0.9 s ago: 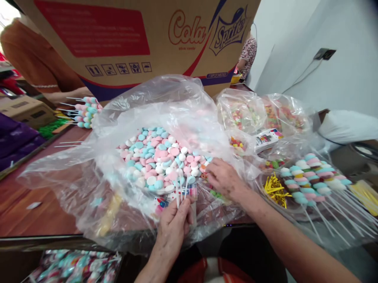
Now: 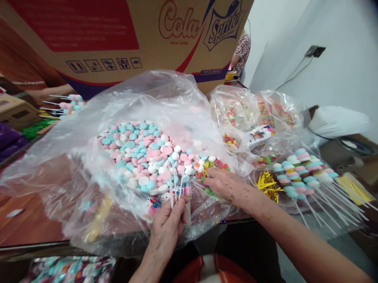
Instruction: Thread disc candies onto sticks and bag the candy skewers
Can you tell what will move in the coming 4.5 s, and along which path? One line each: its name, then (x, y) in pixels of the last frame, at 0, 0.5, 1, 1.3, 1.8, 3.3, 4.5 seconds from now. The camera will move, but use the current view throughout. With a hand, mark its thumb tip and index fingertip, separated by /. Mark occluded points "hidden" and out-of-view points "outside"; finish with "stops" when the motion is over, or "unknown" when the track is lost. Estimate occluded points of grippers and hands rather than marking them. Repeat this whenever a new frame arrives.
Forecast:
right hand: (210, 184)/(207, 188) (237, 159)/(231, 162) (249, 137)/(243, 139) (238, 133)/(232, 134) (212, 202)/(203, 197) (215, 175)/(209, 178) (232, 155)/(224, 154)

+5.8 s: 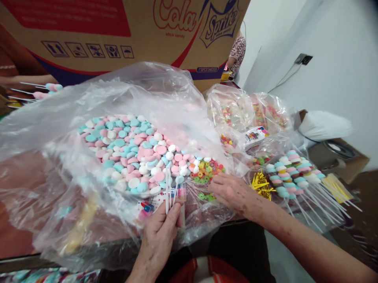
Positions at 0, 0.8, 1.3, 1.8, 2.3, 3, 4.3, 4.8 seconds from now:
left hand: (181, 204)/(182, 204) (180, 204)/(182, 203) (181, 204)/(182, 203) (181, 202)/(182, 204) (180, 203)/(183, 204) (180, 202)/(182, 205) (180, 203)/(182, 216) (179, 203)/(182, 205)
right hand: (214, 193)/(212, 197) (224, 211)/(213, 210) (227, 203)/(221, 203) (225, 191)/(218, 190) (217, 176)/(213, 181) (239, 140)/(236, 139) (196, 181)/(193, 180) (211, 171)/(205, 168)

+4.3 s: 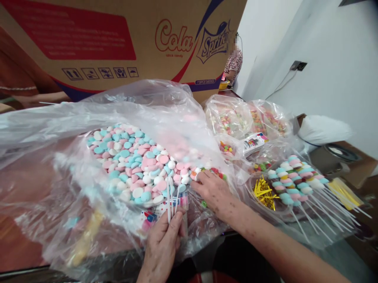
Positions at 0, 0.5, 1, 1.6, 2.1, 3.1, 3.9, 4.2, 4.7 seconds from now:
left hand: (182, 211)/(185, 225) (182, 212)/(185, 213) (182, 212)/(186, 213) (182, 211)/(186, 218) (183, 212)/(186, 214) (183, 215)/(188, 221) stops
right hand: (198, 189)/(195, 188) (212, 179)/(206, 176) (233, 149)/(229, 146) (202, 187)/(197, 186) (211, 205)/(207, 206) (217, 185)/(216, 189) (209, 206)/(211, 208) (221, 185)/(216, 187) unknown

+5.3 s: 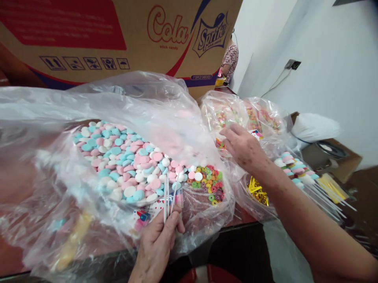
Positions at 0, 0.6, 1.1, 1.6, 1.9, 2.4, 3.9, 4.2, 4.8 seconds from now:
bunch of white plastic sticks: (168, 203) (169, 203) (168, 203) (168, 202) (168, 201) (165, 203) (180, 203) (177, 205) (153, 209)
left hand: (177, 213)/(182, 218) (178, 212)/(181, 212) (178, 213)/(182, 216) (179, 212)/(182, 211) (179, 212)/(182, 209) (175, 211)/(180, 222) (191, 207)/(196, 218) (186, 208)/(191, 221) (168, 212)/(172, 217)
right hand: (224, 140)/(219, 141) (215, 176)/(210, 179) (224, 212)/(224, 218) (234, 208)/(212, 198) (233, 207)/(220, 204) (221, 198)/(208, 195) (188, 192)/(190, 199) (195, 189)/(191, 195) (196, 175)/(193, 177)

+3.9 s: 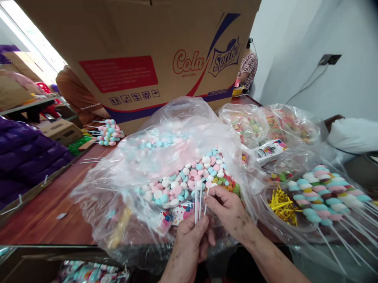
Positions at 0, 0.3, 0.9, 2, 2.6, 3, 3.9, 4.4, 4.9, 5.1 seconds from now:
bunch of white plastic sticks: (199, 207) (196, 209) (177, 209) (187, 209) (191, 210) (192, 210) (195, 211) (192, 209) (185, 203) (183, 206)
white disc candy: hidden hidden hidden (207, 187) (206, 189) (206, 189) (205, 194) (205, 199) (193, 208) (191, 209)
pink disc candy: hidden hidden hidden (209, 183) (208, 185) (208, 185) (208, 190) (207, 196) (194, 203) (192, 205)
left hand: (208, 212)/(213, 224) (204, 212)/(208, 226) (189, 213)/(192, 219) (194, 217)/(196, 231) (195, 217)/(196, 235) (194, 218)/(195, 234) (196, 220)/(201, 228) (197, 218)/(200, 224) (194, 210)/(196, 223) (194, 211)/(194, 226)
right hand: (206, 198)/(208, 205) (212, 196)/(209, 201) (214, 183)/(211, 185) (206, 189)/(204, 180) (206, 192)/(206, 183) (206, 195)/(204, 184) (210, 195)/(204, 188) (212, 205)/(203, 192) (221, 196)/(214, 189) (220, 200)/(218, 202)

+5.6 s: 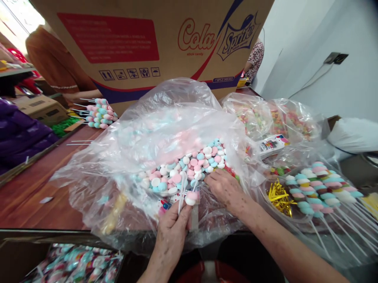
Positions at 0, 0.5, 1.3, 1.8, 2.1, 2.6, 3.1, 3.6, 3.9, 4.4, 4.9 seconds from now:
bunch of white plastic sticks: (183, 196) (195, 196) (197, 200) (195, 197) (178, 197) (171, 197) (174, 196) stops
white disc candy: (190, 201) (199, 203) (199, 207) (198, 205) (186, 200) (180, 202) (183, 201) (183, 201) (184, 203) stops
pink disc candy: (192, 196) (202, 199) (202, 201) (201, 201) (187, 195) (181, 196) (184, 195) stops
yellow-green gummy ring: hidden (213, 175) (211, 182) (204, 195) (189, 188) (183, 189) (186, 188) (186, 189) stops
blue disc candy: hidden hidden hidden hidden hidden (206, 183) (209, 196) (207, 197) (206, 195) (205, 192) (207, 192)
white disc candy: hidden hidden hidden hidden hidden hidden (215, 181) (210, 196) (207, 194) (206, 191) (208, 190)
left hand: (192, 204)/(192, 212) (199, 206)/(201, 220) (200, 208)/(199, 226) (199, 207)/(200, 219) (188, 202)/(188, 220) (183, 203)/(185, 217) (185, 203)/(186, 220) (185, 203)/(186, 217) (186, 205)/(187, 217) stops
right hand: (211, 183)/(207, 188) (214, 179)/(216, 178) (216, 184)/(209, 180) (210, 200)/(198, 191) (209, 186)/(201, 175) (207, 185)/(202, 182) (217, 183)/(210, 181) (212, 196)/(206, 195) (209, 193)/(203, 194) (211, 188)/(205, 193) (212, 193)/(206, 194)

